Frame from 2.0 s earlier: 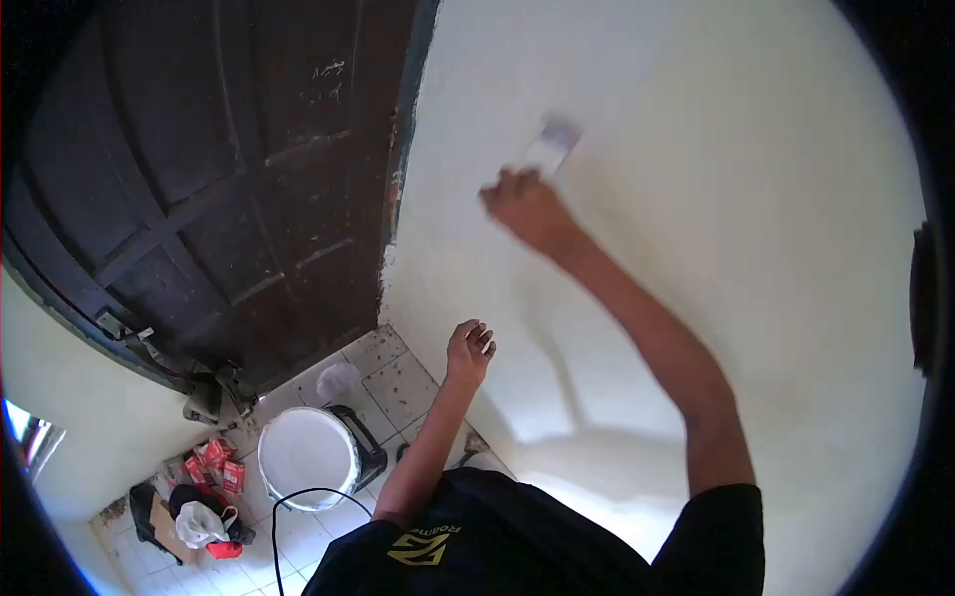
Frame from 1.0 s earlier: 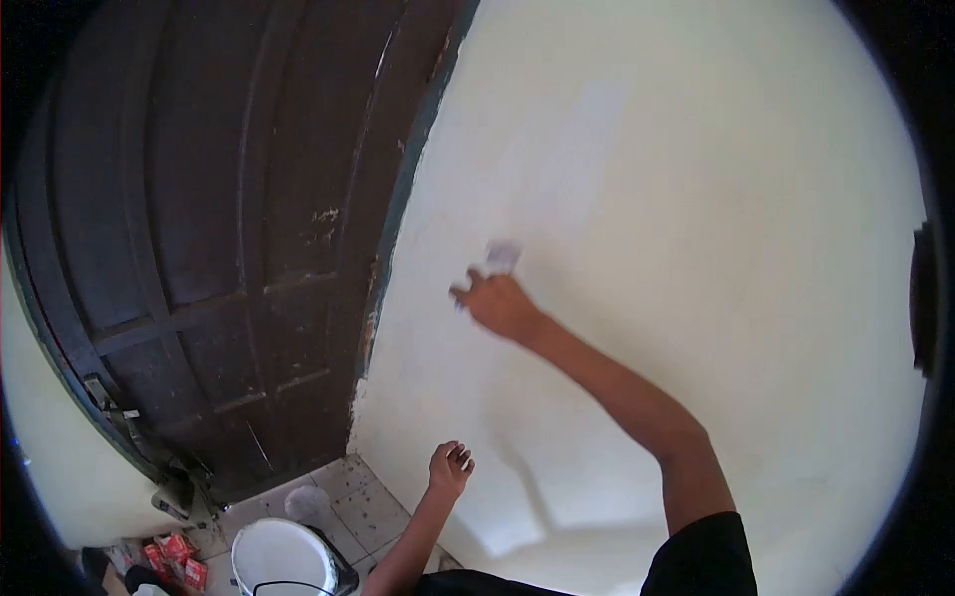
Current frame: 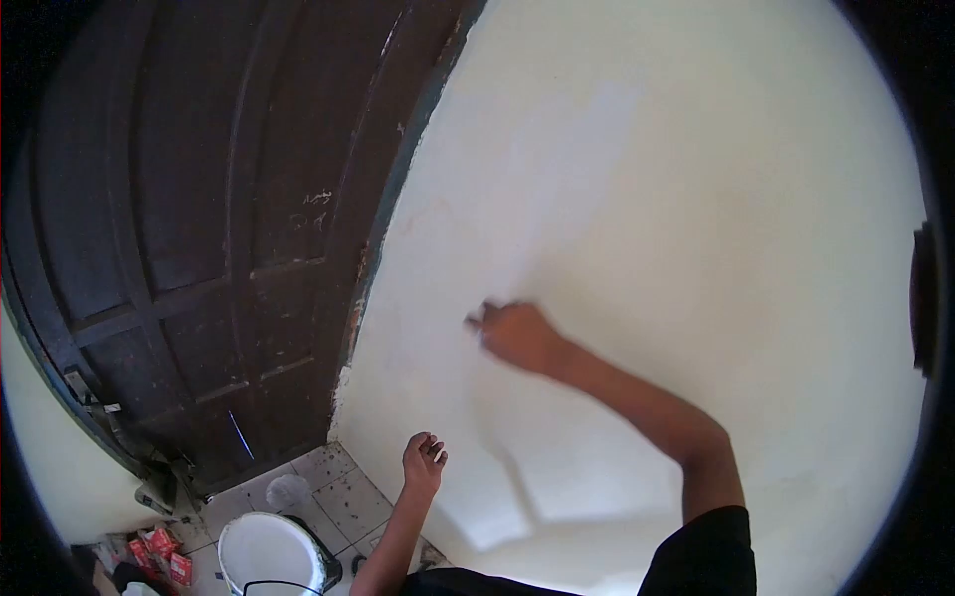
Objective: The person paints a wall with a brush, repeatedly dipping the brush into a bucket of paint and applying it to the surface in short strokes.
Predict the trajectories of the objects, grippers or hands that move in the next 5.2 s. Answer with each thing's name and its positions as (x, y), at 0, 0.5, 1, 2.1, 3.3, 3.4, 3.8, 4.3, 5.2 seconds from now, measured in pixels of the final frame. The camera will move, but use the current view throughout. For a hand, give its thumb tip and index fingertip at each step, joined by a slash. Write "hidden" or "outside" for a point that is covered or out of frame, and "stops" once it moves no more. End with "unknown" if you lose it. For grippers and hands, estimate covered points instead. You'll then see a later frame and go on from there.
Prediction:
paint brush with blue handle: (533, 273) (537, 293) (640, 161) (669, 122) (454, 399) (484, 350) (503, 283) (527, 201) (507, 241)
right hand: (493, 337)/(482, 324) (510, 336)/(504, 330) (623, 188)/(611, 176) (663, 127)/(659, 116) (459, 400)/(451, 389) (484, 356)/(477, 340) (471, 326)/(471, 322) (529, 200)/(521, 188) (477, 284)/(475, 280)

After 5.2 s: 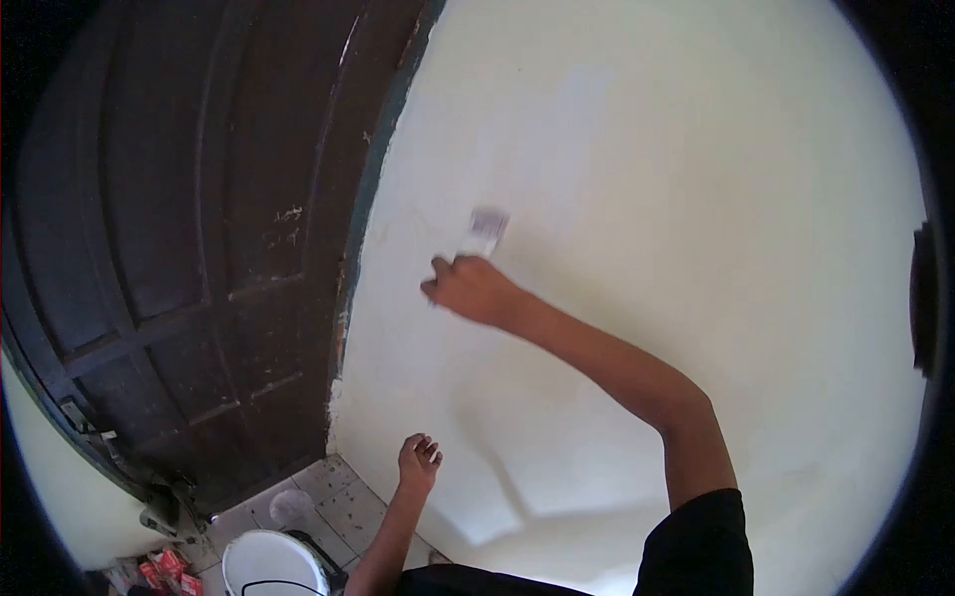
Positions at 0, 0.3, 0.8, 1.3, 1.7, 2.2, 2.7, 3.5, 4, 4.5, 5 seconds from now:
paint brush with blue handle: (476, 246) (522, 125) (529, 132) (453, 380) (409, 468) (448, 453) (450, 420) (470, 428) (486, 383) (447, 414) (489, 379)
left hand: (420, 438)/(420, 439) (415, 431)/(415, 434) (413, 428)/(414, 431) (417, 446)/(421, 444) (416, 474)/(424, 469) (429, 481)/(432, 477) (394, 493)/(401, 492) (440, 490)/(444, 491) (398, 495)/(405, 498) (342, 525)/(350, 528) (335, 508)/(343, 510)
right hand: (447, 293)/(445, 289) (526, 134)/(522, 122) (534, 136)/(529, 120) (437, 411)/(435, 406) (434, 491)/(436, 485) (434, 480)/(432, 482) (433, 433)/(432, 442) (468, 425)/(468, 435) (465, 404)/(460, 413) (428, 432)/(425, 439) (487, 384)/(480, 392)

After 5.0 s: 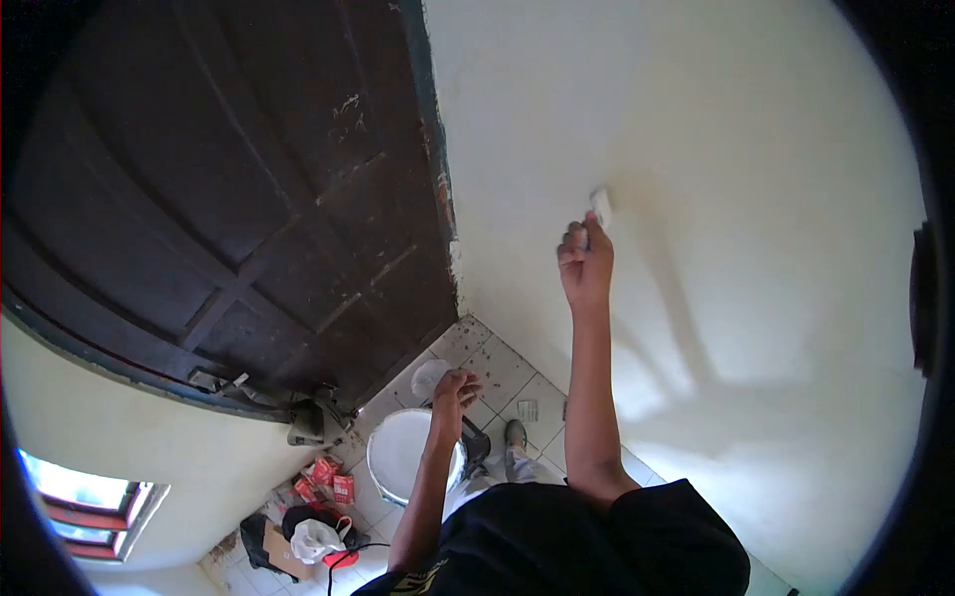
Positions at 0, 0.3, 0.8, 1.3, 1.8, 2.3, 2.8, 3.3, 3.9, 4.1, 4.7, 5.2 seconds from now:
paint brush with blue handle: (598, 213) (606, 204) (559, 295) (564, 265) (585, 245) (563, 270) (568, 255) (581, 250) (556, 264) (544, 265) (556, 279) (576, 258)
left hand: (461, 376)/(469, 376) (466, 376)/(474, 375) (484, 373)/(488, 373) (484, 360)/(490, 361) (497, 348)/(502, 349) (585, 280)/(592, 275) (583, 262)/(593, 270) (602, 249)/(615, 262) (570, 274)/(581, 281) (552, 287)/(560, 287) (564, 295)/(574, 296) (595, 273)/(593, 269)
right hand: (597, 219)/(591, 228) (582, 227)/(574, 229) (553, 313)/(547, 324) (580, 293)/(586, 286) (610, 269)/(614, 266) (598, 296)/(595, 285) (660, 280)/(660, 278) (653, 283)/(657, 287) (654, 285)/(658, 289) (656, 281)/(657, 289) (582, 313)/(585, 308) (605, 294)/(613, 275)

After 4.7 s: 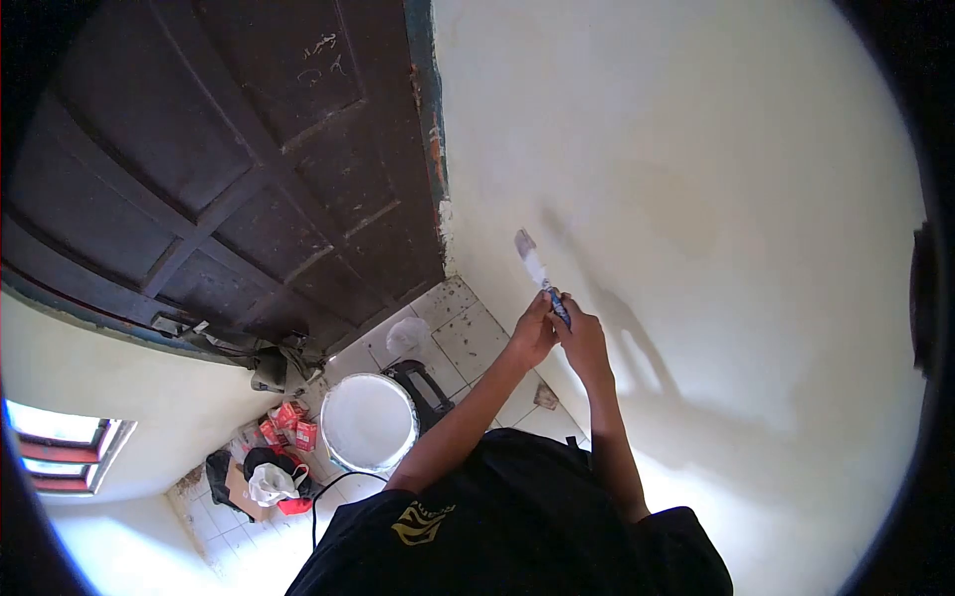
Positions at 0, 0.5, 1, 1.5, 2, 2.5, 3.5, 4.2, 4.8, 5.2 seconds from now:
paint brush with blue handle: (537, 271) (566, 251) (566, 252) (562, 262) (546, 268) (550, 268) (532, 307) (568, 196) (524, 263) (535, 217)
left hand: (543, 292)/(554, 295) (583, 275)/(584, 267) (581, 272)/(580, 264) (577, 273)/(553, 272) (563, 279)/(563, 282) (567, 276)/(567, 283) (538, 311)/(551, 315) (434, 347)/(442, 348) (401, 385)/(406, 384) (397, 386)/(403, 386)
right hand: (558, 317)/(564, 311) (591, 300)/(605, 280) (591, 323)/(603, 321) (595, 300)/(611, 295) (573, 304)/(575, 301) (600, 332)/(607, 330) (546, 329)/(553, 310) (571, 221)/(572, 195) (491, 280)/(494, 272) (534, 221)/(536, 208)

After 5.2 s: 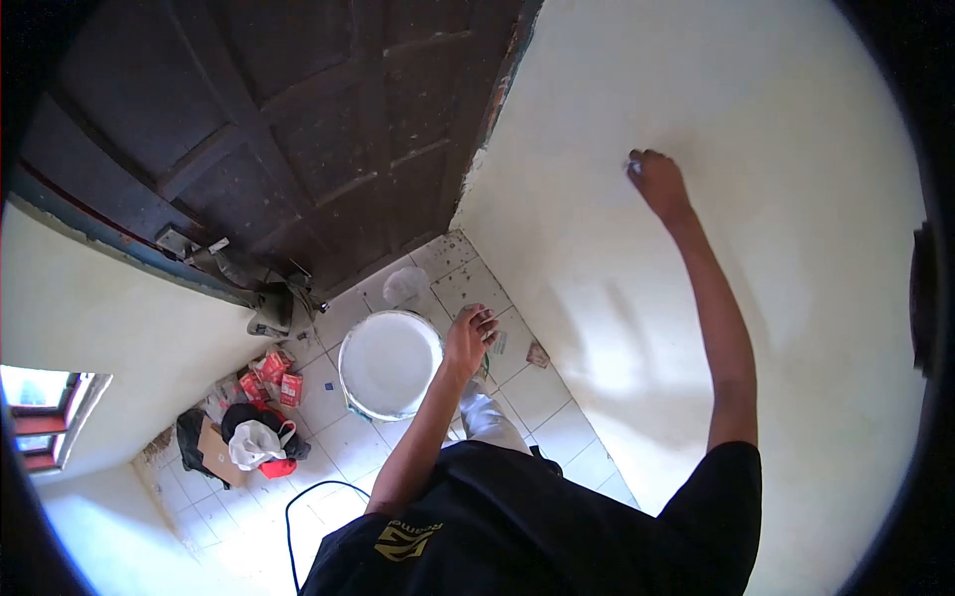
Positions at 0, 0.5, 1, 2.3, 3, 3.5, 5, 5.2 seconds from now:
paint brush with blue handle: (633, 165) (598, 191) (681, 130) hidden hidden (591, 81) (647, 177) (715, 154)
left hand: (476, 309)/(481, 310) (468, 313)/(472, 314) (499, 293)/(502, 294) (488, 285)/(490, 287) (439, 282)/(441, 282) (440, 268)/(443, 270) (503, 292)/(504, 295) (524, 296)/(525, 298)
right hand: (633, 168)/(634, 159) (570, 208)/(570, 208) (663, 151)/(664, 143) (560, 180)/(562, 176) (538, 180)/(536, 173) (564, 107)/(560, 100) (630, 203)/(630, 199) (692, 184)/(693, 181)

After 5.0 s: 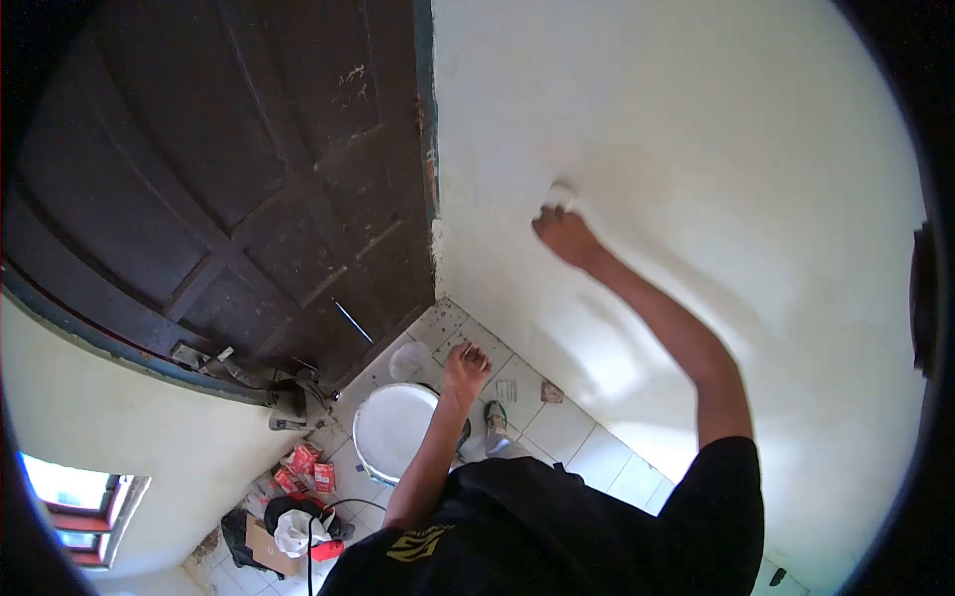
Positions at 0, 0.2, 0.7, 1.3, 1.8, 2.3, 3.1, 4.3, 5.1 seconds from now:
paint brush with blue handle: (557, 201) (592, 157) (560, 239) (577, 209) (624, 99) (525, 271) (404, 404) (395, 436) (403, 440)
left hand: (466, 343)/(468, 346) (484, 341)/(485, 343) (487, 358)/(489, 360) unknown
right hand: (549, 230)/(548, 226) (580, 193)/(580, 190) (544, 263)/(542, 257) (554, 242)/(556, 240) (617, 138)/(606, 123) (547, 269)/(546, 263) (415, 393)/(415, 390) (397, 437)/(400, 433) (402, 426)/(407, 427)

